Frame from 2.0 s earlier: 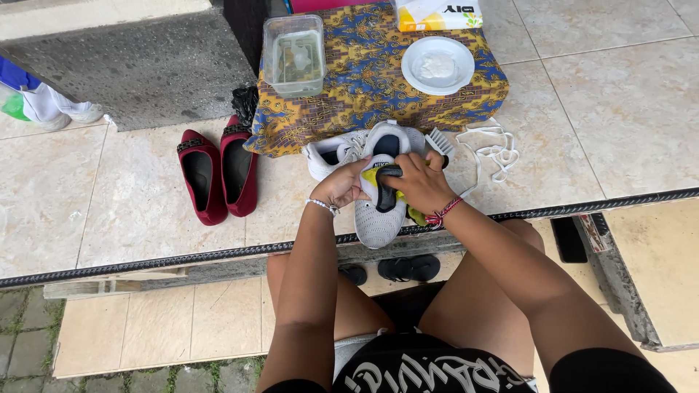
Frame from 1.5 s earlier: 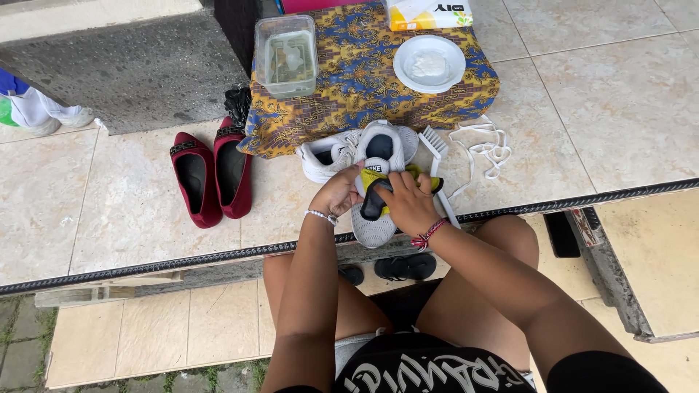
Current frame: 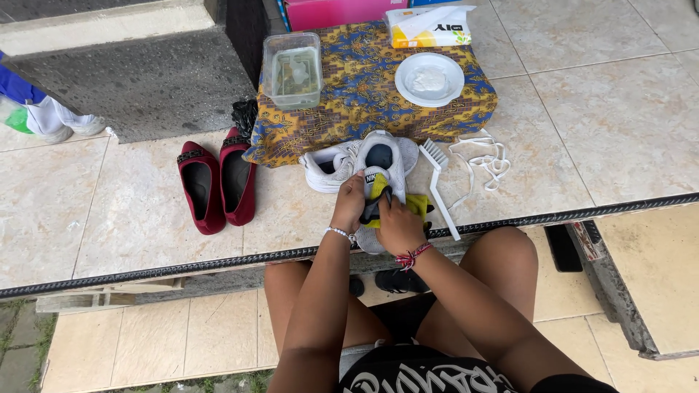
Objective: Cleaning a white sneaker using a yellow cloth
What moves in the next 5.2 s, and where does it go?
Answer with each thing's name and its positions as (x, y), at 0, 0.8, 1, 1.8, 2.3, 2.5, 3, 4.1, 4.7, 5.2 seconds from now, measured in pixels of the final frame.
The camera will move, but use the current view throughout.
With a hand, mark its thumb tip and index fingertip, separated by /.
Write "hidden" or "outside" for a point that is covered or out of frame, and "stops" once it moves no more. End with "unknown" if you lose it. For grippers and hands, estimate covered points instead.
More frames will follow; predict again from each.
unlaced white Nike sneaker: (378, 188) (375, 191) (375, 191) (377, 194) (382, 196) (390, 213) (376, 190) (361, 183) (395, 206) (360, 168)
yellow and grey cloth: (391, 202) (388, 198) (387, 211) (397, 218) (434, 170) (415, 162) (396, 197) (398, 194) (400, 163) (391, 156)
left hand: (359, 175)/(370, 177) (357, 171)/(369, 178) (361, 166)/(372, 172) (393, 171)/(386, 163) (396, 185)/(379, 154) (392, 166)/(414, 178) (357, 175)/(373, 172) (353, 179)/(351, 167) (370, 193)/(378, 189) (338, 167)/(365, 149)
right hand: (381, 225)/(382, 197) (381, 218)/(386, 196) (385, 224)/(380, 201) (398, 205)/(386, 196) (438, 157)/(444, 157) (398, 156)/(407, 130) (378, 222)/(372, 192) (391, 211)/(374, 196) (370, 173)/(370, 164) (364, 189)/(364, 168)

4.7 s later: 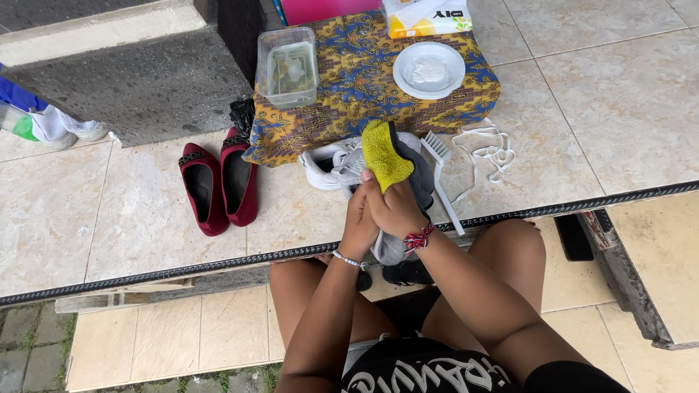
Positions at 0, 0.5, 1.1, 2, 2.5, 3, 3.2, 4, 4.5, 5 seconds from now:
unlaced white Nike sneaker: (391, 202) (351, 167) (361, 180) (349, 186) (360, 177) (350, 169) (347, 181) (366, 217) (381, 218) (367, 212)
yellow and grey cloth: (391, 160) (382, 153) (377, 132) (369, 152) (458, 144) (401, 192) (418, 164) (439, 189) (422, 210) (398, 196)
left hand: (366, 190)/(373, 185) (328, 167)/(357, 147) (360, 162)/(369, 148) (341, 191)/(350, 186) (354, 197)/(361, 180) (388, 200)/(380, 221) (392, 196)/(379, 225) (372, 179)/(354, 219) (384, 193)/(370, 218) (340, 190)/(336, 212)
right hand: (360, 172)/(361, 162) (356, 187)/(355, 166) (349, 139)/(351, 122) (361, 167)/(360, 142) (453, 162)/(463, 134) (376, 219)/(366, 185) (393, 182)/(393, 143) (442, 188)/(462, 167) (420, 236)/(413, 195) (381, 213)/(382, 190)

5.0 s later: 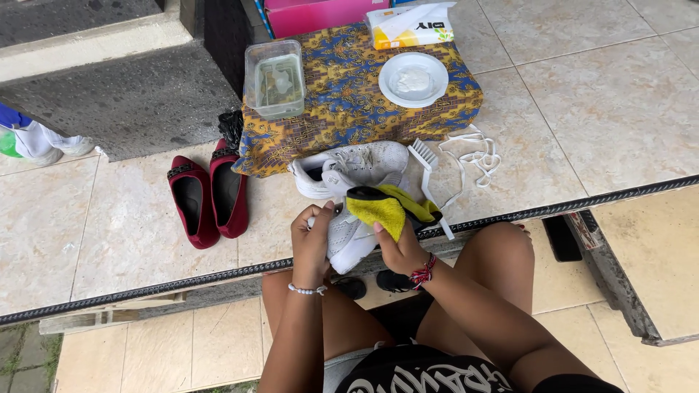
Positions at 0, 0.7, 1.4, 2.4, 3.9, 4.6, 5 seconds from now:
unlaced white Nike sneaker: (358, 224) (374, 202) (370, 213) (358, 212) (345, 189) (361, 202) (352, 190)
yellow and grey cloth: (388, 207) (398, 199) (408, 178) (381, 201) (379, 166) (391, 155) (383, 203)
left hand: (331, 203)/(327, 224) (332, 194)/(334, 222) (343, 214)/(332, 239) (353, 215)/(353, 196) (347, 200)/(352, 192) (377, 220)/(368, 200) (362, 221)/(372, 213)
right hand: (371, 224)/(372, 201) (382, 220)/(368, 189) (401, 177)/(397, 169) (359, 226)/(350, 202) (359, 181)/(357, 149) (370, 161)/(371, 133) (370, 233)/(362, 210)

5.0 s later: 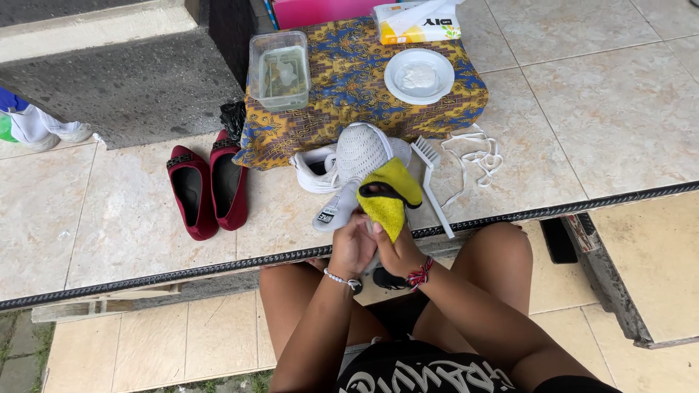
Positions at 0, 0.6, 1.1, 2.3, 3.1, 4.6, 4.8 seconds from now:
yellow and grey cloth: (388, 194) (390, 197) (420, 167) (375, 192) (372, 177) (379, 149) (377, 151)
left hand: (365, 212)/(375, 204) (341, 205)/(354, 185) (334, 210)/(352, 192) (355, 211)/(365, 207) (329, 183)/(354, 174) (363, 178)/(378, 184) (358, 180)/(374, 181)
right hand: (374, 224)/(366, 201) (381, 216)/(377, 185) (405, 183)/(408, 160) (356, 218)/(346, 204) (357, 186)/(352, 197) (350, 183)/(346, 168) (352, 185)/(356, 189)

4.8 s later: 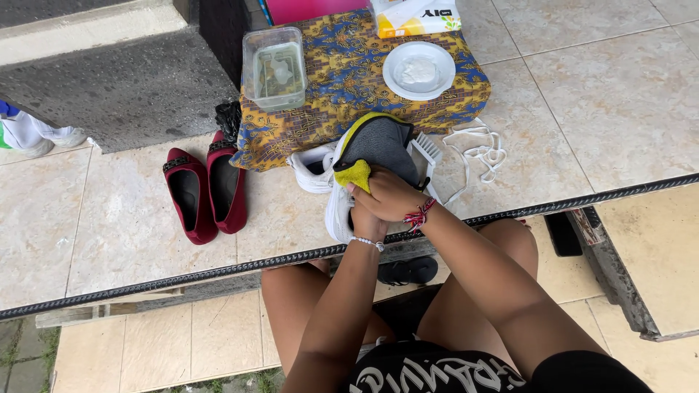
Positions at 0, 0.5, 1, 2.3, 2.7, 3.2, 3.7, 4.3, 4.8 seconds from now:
yellow and grey cloth: (375, 151) (401, 161) (411, 186) (361, 190) (358, 170) (372, 167) (370, 170) (372, 182) (363, 196)
left hand: (356, 180)/(373, 180) (347, 170)/(369, 174) (341, 170)/(358, 173) (356, 188)/(364, 198) (345, 180)/(365, 178) (335, 180)/(352, 174) (351, 184)/(360, 183) (350, 196)/(357, 194) (335, 203)/(335, 183)
right hand: (350, 186)/(354, 190) (415, 153)/(400, 166) (443, 142)/(422, 144) (338, 203)/(338, 202) (333, 180)/(342, 170) (324, 183)/(329, 174) (344, 188)/(345, 170) (343, 204)/(342, 186) (329, 217)/(325, 206)

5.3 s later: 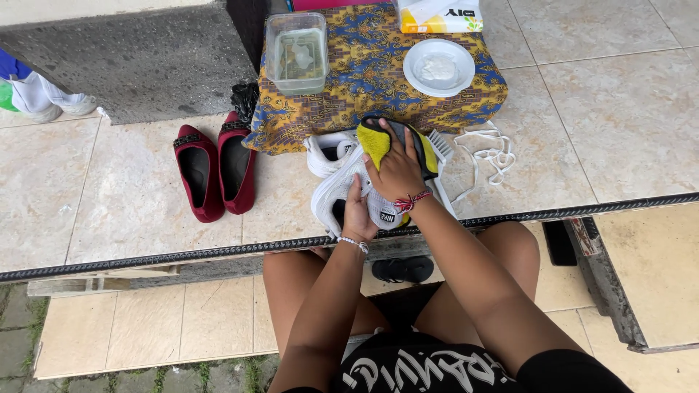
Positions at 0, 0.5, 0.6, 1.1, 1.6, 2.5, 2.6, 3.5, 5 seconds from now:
unlaced white Nike sneaker: (355, 183) (351, 189) (352, 186) (355, 173) (375, 184) (370, 182) (368, 181) (364, 185) (360, 192)
yellow and grey cloth: (395, 147) (399, 181) (391, 191) (387, 167) (416, 141) (405, 130) (403, 133) (389, 135) (399, 161)
left hand: (354, 170)/(382, 165) (357, 185)/(378, 181) (360, 195)/(361, 186) (338, 171)/(359, 158) (351, 181)/(381, 166) (339, 184)/(367, 168) (338, 185)/(366, 169) (343, 185)/(370, 169) (339, 177)/(377, 165)
right hand: (366, 154)/(367, 133) (363, 210)/(367, 188) (355, 226)/(353, 205) (353, 192)/(353, 169) (376, 159)/(377, 128) (372, 147)/(374, 121) (369, 151)/(369, 123) (361, 161)/(363, 135) (365, 192)/(362, 163)

